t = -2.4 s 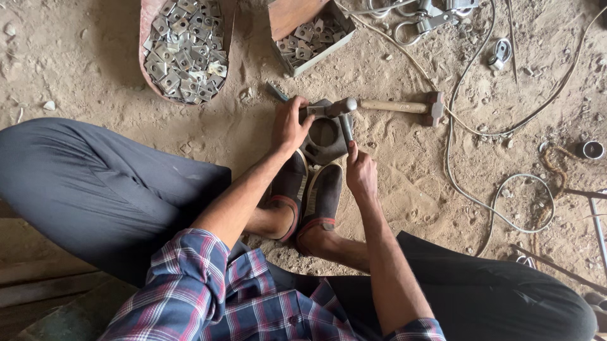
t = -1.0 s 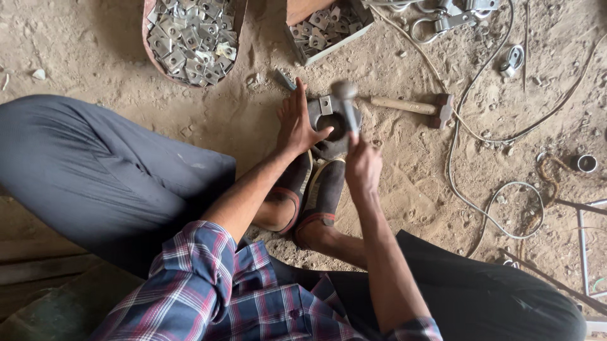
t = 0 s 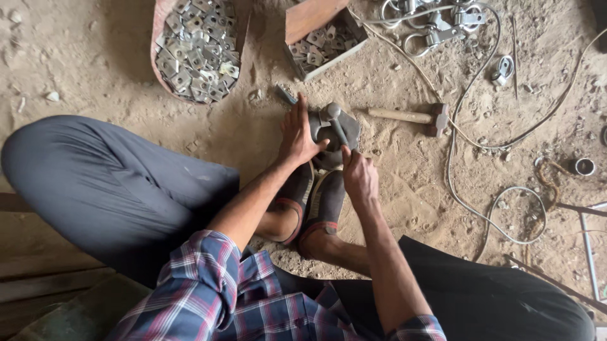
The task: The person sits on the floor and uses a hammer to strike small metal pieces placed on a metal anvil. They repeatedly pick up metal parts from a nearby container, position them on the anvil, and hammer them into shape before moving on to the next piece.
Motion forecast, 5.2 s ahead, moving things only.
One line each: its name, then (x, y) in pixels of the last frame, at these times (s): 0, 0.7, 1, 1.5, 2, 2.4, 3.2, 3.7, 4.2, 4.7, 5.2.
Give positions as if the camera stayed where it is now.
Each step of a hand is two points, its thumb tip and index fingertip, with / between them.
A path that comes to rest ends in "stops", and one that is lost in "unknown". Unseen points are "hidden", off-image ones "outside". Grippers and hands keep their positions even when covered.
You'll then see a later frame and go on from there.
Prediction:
ball-peen hammer with metal handle: (340, 133) (345, 132) (357, 137) (358, 137) (358, 136) (357, 135) (356, 136) (356, 140) (357, 135) stops
left hand: (328, 141)/(299, 92) (330, 134)/(315, 89) (326, 129)/(324, 102) (331, 124)/(325, 101) (323, 121)/(324, 104) (324, 118)/(316, 107) (324, 121)/(317, 106) (319, 118)/(319, 112) (323, 116)/(320, 102) (331, 126)/(317, 105) (323, 122)/(316, 101)
right hand: (345, 148)/(350, 162) (353, 150)/(350, 164) (363, 155)/(355, 171) (362, 152)/(356, 167) (363, 153)/(355, 167) (362, 152)/(357, 165) (361, 152)/(354, 166) (361, 157)/(355, 168) (361, 152)/(356, 165) stops

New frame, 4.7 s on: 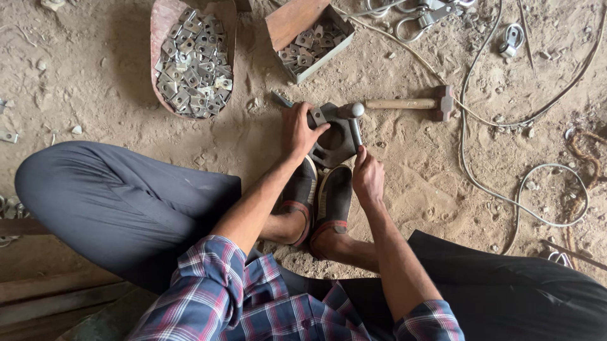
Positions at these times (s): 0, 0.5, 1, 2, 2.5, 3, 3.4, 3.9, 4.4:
ball-peen hammer with metal handle: (356, 133) (356, 130) (347, 117) (330, 131) (347, 119) (334, 130) (337, 135) (323, 149) (329, 139)
small metal plate with hole: (318, 116) (317, 114) (319, 114) (319, 114) (319, 114) (304, 111) (293, 109) (301, 98) (299, 108)
left hand: (328, 126)/(312, 107) (319, 123)/(309, 103) (299, 120)/(295, 97) (294, 120)/(291, 97) (300, 120)/(302, 104) (303, 116)/(305, 110) (290, 103)/(292, 103) (297, 101)/(297, 89) (297, 117)/(296, 111)
right hand: (363, 148)/(357, 162) (363, 147)/(357, 163) (353, 135)/(349, 149) (336, 145)/(344, 155) (352, 139)/(347, 156) (339, 148)/(348, 158) (343, 152)/(349, 165) (327, 163)/(345, 160) (325, 151)/(328, 131)

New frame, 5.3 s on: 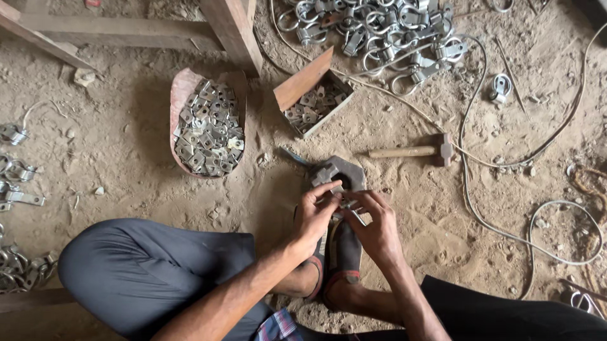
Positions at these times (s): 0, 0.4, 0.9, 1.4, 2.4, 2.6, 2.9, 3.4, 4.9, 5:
small metal plate with hole: (341, 197) (337, 190) (355, 189) (350, 193) (367, 218) (361, 210) (348, 195) (348, 198) (352, 204) (354, 207)
left hand: (340, 195)/(343, 182) (337, 195)/(337, 173) (355, 196)/(354, 180) (355, 199)/(357, 190) (368, 224)/(372, 215) (364, 219)/(364, 205) (347, 201)/(347, 195) (345, 201)/(346, 198) (351, 206)/(346, 206) (351, 211)/(349, 208)
right hand: (345, 216)/(346, 194) (435, 198)/(388, 159) (448, 195)/(400, 156) (445, 193)/(395, 156) (440, 201)/(406, 166) (411, 193)/(386, 174) (360, 202)/(355, 191) (357, 205)/(356, 198) (357, 206)/(358, 201) (359, 206)/(359, 201)

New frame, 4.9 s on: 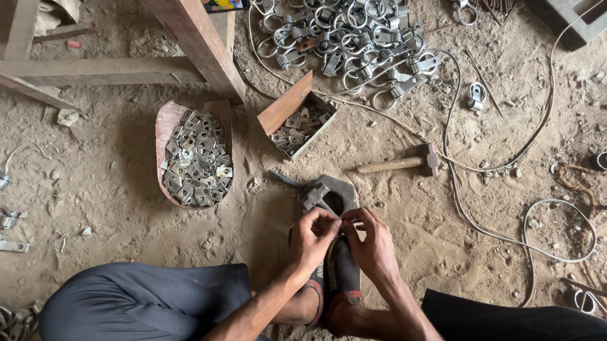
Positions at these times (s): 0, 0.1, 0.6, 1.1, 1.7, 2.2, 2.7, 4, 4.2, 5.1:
ball-peen hammer with metal handle: (331, 211) (331, 211) (335, 217) (342, 210) (323, 208) (322, 207) (322, 206) (325, 198) (312, 206) (324, 210)
small metal plate with hole: (340, 220) (343, 222) (307, 204) (289, 188) (300, 189) (302, 190) (301, 190) (296, 182) (297, 187) (302, 192)
left hand: (341, 222)/(336, 221) (341, 227)/(339, 223) (308, 207)/(304, 204) (291, 191)/(288, 188) (300, 189)/(297, 190) (302, 192)/(299, 192) (302, 192)/(299, 194) (299, 185)/(295, 188) (299, 186)/(295, 187) (304, 192)/(300, 196)
right hand: (345, 222)/(346, 216) (347, 222)/(347, 217) (355, 242)/(359, 233) (354, 225)/(367, 233) (338, 227)/(345, 244) (340, 230)/(349, 245) (340, 229)/(348, 245) (342, 221)/(347, 235) (333, 221)/(341, 237) (343, 231)/(352, 243)

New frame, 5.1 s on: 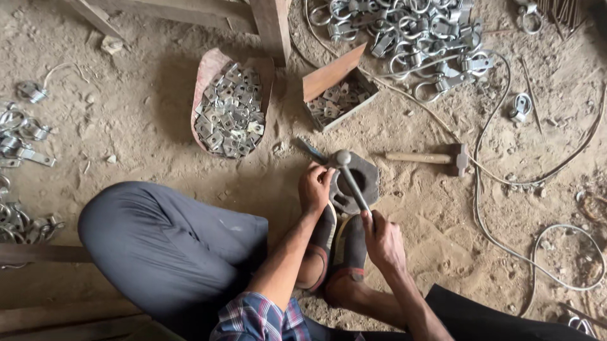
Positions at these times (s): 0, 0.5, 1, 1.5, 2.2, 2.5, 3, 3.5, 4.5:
ball-peen hammer with metal handle: (354, 187) (372, 178) (359, 183) (360, 179) (347, 183) (345, 188) (350, 188) (352, 186) (344, 189)
right hand: (364, 213)/(369, 227) (381, 207)/(374, 222) (371, 212)/(370, 227) (370, 206)/(372, 222) (360, 209)/(362, 227) (359, 213)/(364, 228) (361, 211)/(363, 229) (365, 210)/(366, 226) (362, 214)/(362, 223)

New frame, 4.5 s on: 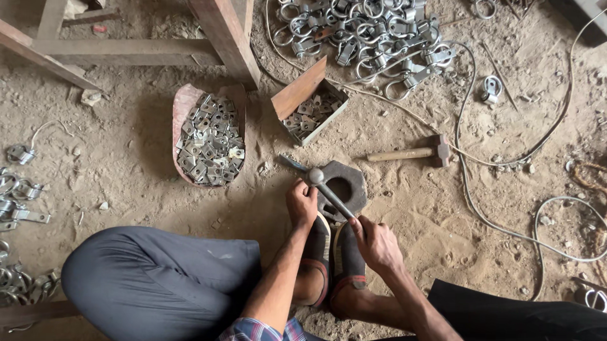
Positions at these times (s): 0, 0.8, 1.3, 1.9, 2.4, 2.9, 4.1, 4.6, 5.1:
ball-peen hammer with metal handle: (333, 199) (335, 197) (337, 197) (338, 198) (337, 198) (350, 187) (341, 190) (335, 194) (334, 195)
right hand: (354, 221)/(357, 229) (353, 217)/(359, 234) (354, 218)/(357, 235) (356, 218)/(359, 234) (355, 218)/(359, 234) (364, 211)/(365, 229) (354, 215)/(357, 232) stops

